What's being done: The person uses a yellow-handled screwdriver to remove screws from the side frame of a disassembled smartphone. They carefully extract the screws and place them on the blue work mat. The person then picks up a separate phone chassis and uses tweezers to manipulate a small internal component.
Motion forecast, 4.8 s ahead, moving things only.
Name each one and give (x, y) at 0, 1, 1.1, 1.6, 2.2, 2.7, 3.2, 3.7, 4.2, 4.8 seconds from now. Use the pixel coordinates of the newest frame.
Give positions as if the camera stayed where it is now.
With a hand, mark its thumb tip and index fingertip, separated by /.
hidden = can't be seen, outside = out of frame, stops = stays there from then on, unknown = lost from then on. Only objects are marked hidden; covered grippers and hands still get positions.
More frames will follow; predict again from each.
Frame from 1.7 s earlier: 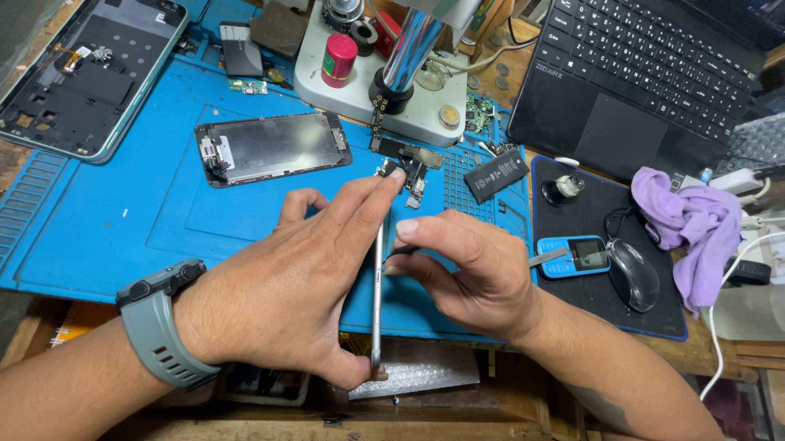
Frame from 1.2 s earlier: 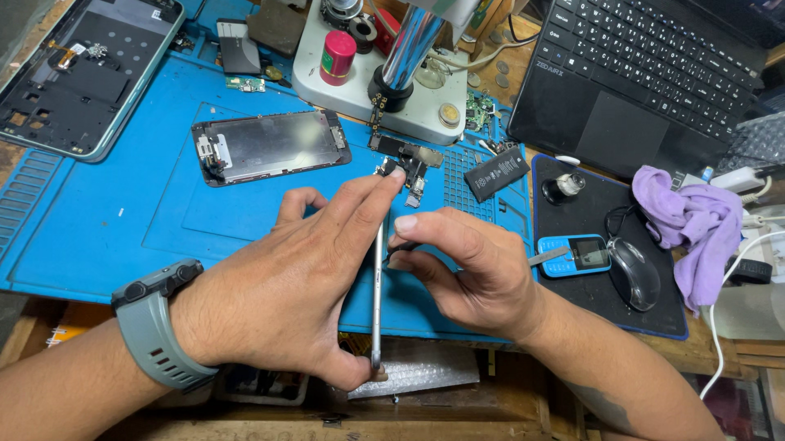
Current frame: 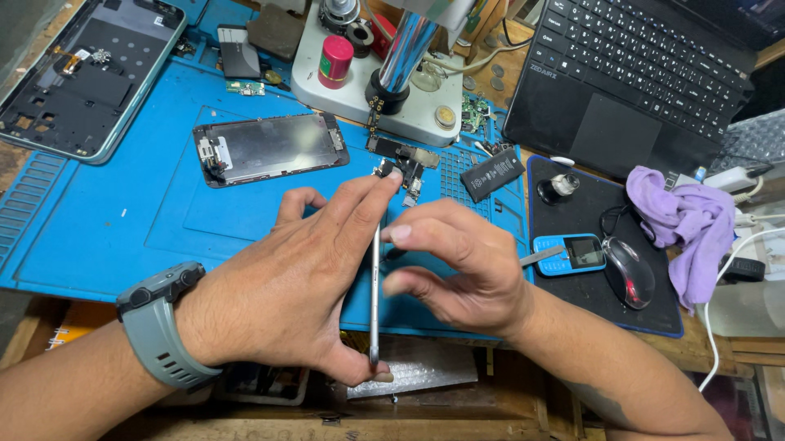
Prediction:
black screwdriver with yellow cap: (395, 252) (390, 251) hidden hidden hidden hidden hidden (392, 245) (405, 239) (428, 221)
right hand: (395, 286)/(406, 238) (400, 259)/(393, 227) (385, 274)/(394, 237) (394, 264)/(385, 244) (399, 265)/(383, 244) (404, 267)/(390, 249) (378, 280)/(384, 239) (401, 255)/(397, 222) (397, 257)/(408, 202) (417, 245)/(460, 159)

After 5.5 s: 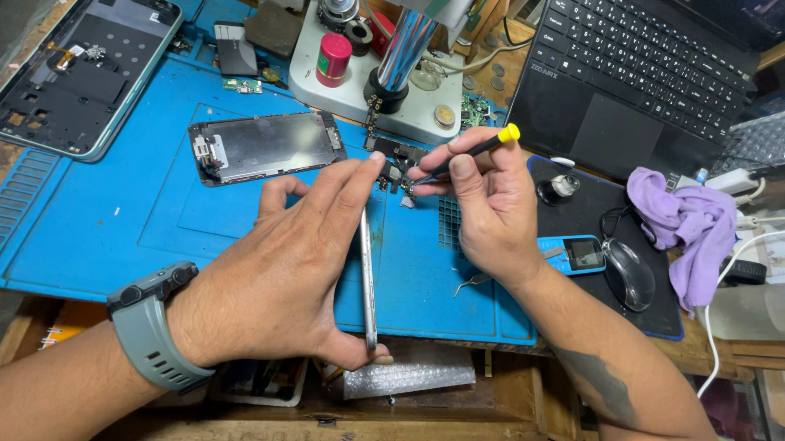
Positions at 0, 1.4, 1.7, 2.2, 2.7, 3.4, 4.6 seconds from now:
black screwdriver with yellow cap: (462, 157) (434, 204) (416, 249) (395, 266) (396, 267) hidden hidden
left hand: (374, 365)/(370, 154) (369, 376)/(366, 153) (363, 375)/(370, 162) (358, 373)/(370, 165) (361, 375)/(372, 162) (362, 372)/(380, 161) (364, 366)/(383, 163)
right hand: (459, 159)/(455, 143) (424, 215)/(422, 184) (420, 256)/(436, 223) (390, 278)/(412, 246) (387, 280)/(412, 247) (375, 300)/(392, 270) (382, 280)/(386, 256)

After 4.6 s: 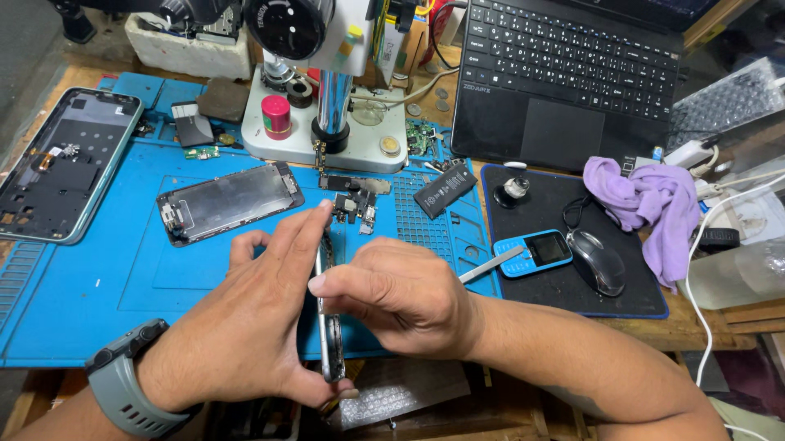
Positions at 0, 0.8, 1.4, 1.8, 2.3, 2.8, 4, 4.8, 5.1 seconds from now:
black screwdriver with yellow cap: hidden hidden hidden (336, 282) (343, 272) (382, 203) (389, 181) (371, 249) (346, 263)
left hand: (337, 394)/(320, 203) (332, 393)/(321, 201) (338, 396)/(318, 200) (334, 396)/(315, 199) (333, 398)/(313, 201) (332, 400)/(310, 201) (338, 409)/(303, 201) (325, 416)/(305, 205) (327, 418)/(304, 208)
right hand: (329, 309)/(319, 286) (330, 318)/(319, 295) (335, 315)/(327, 272) (347, 294)/(324, 259) (342, 295)/(327, 238) (378, 217)/(379, 163) (393, 180)/(384, 175) (363, 266)/(377, 221) (347, 284)/(351, 237)

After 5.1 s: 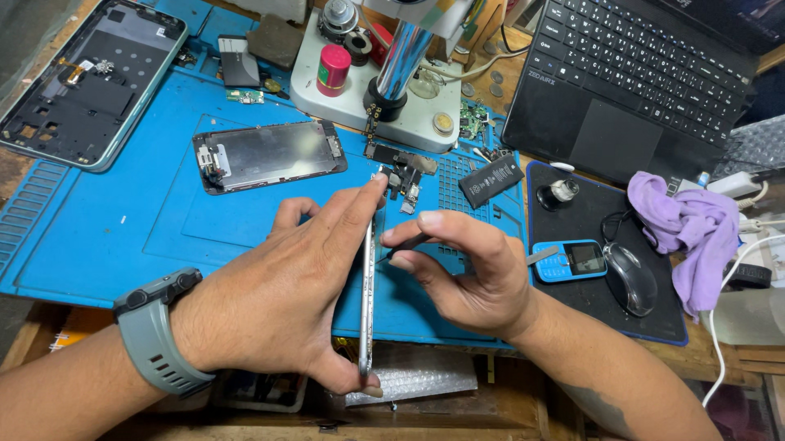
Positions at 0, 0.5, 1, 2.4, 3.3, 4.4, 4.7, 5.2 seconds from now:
silver smartphone frame: (368, 288) (366, 290) (365, 289) (371, 287) (384, 284) stops
black screwdriver with yellow cap: (410, 243) (400, 243) (392, 248) (388, 235) (406, 229) (407, 234) stops
left hand: (361, 396)/(369, 175) (362, 395)/(372, 175) (366, 394)/(370, 173) (361, 381)/(391, 199) (372, 373)/(401, 220) (375, 372)/(392, 223) (370, 377)/(382, 234) (364, 379)/(378, 231)
right hand: (400, 263)/(428, 216) (390, 262)/(413, 212) (384, 264)/(401, 225) (389, 245)/(393, 210) (395, 251)/(428, 221) (396, 248)/(424, 227) (398, 250)/(420, 229) (399, 255)/(430, 225)

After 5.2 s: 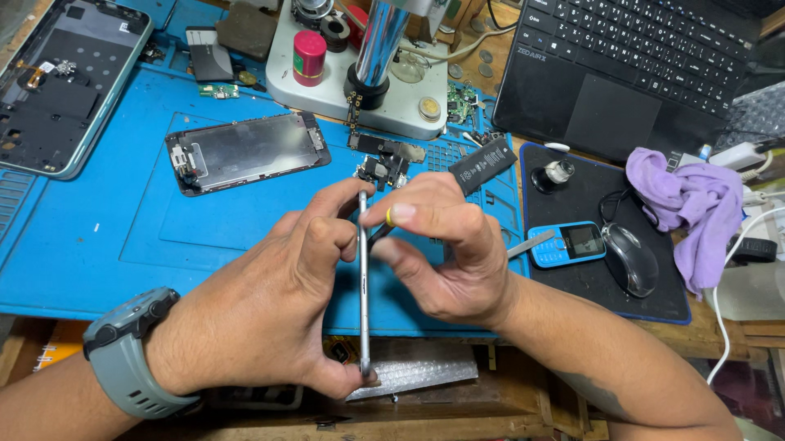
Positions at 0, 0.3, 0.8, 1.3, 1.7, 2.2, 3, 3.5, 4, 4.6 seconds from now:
black screwdriver with yellow cap: (380, 230) (379, 235) (391, 235) (385, 244) (382, 238) (385, 237) (438, 180) (451, 154) (434, 161) (442, 174)
left hand: (353, 378)/(358, 227) (353, 378)/(352, 218) (353, 376)/(356, 209) (354, 376)/(360, 228) (354, 379)/(353, 237) (355, 378)/(359, 232) (350, 379)/(354, 236) stops
right hand: (380, 251)/(408, 220) (382, 248)/(400, 230) (377, 257)/(405, 226) (370, 267)/(397, 241) (390, 256)/(390, 216) (385, 255)/(386, 206) (419, 193)/(428, 165) (454, 156)/(451, 148) (431, 160)/(435, 148) (434, 187)/(445, 165)

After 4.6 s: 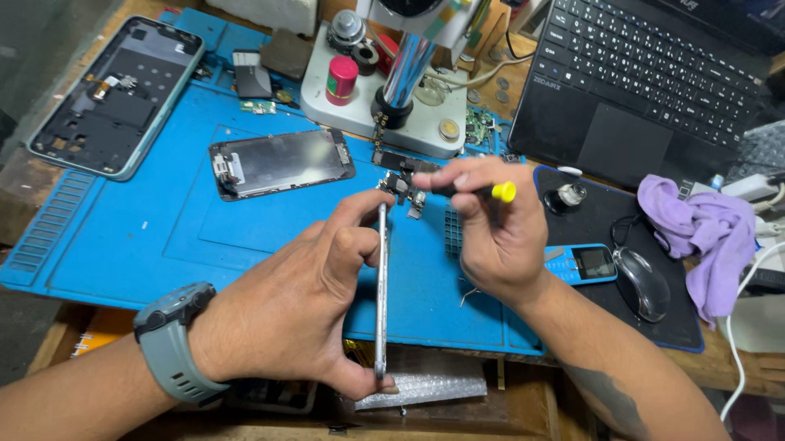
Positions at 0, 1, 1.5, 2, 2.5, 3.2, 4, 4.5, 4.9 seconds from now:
black screwdriver with yellow cap: (466, 190) (423, 228) (420, 228) (406, 240) (398, 238) (405, 238) (403, 235) (405, 239) (404, 244)
left hand: (378, 383)/(382, 245) (370, 390)/(388, 197) stops
right hand: (458, 202)/(469, 181) (410, 244)/(430, 194) (405, 243)/(422, 197) (394, 256)/(406, 221) (407, 247)/(393, 218) (396, 248)/(401, 216) (412, 245)/(407, 216) (398, 259)/(408, 213) (395, 263)/(401, 217)

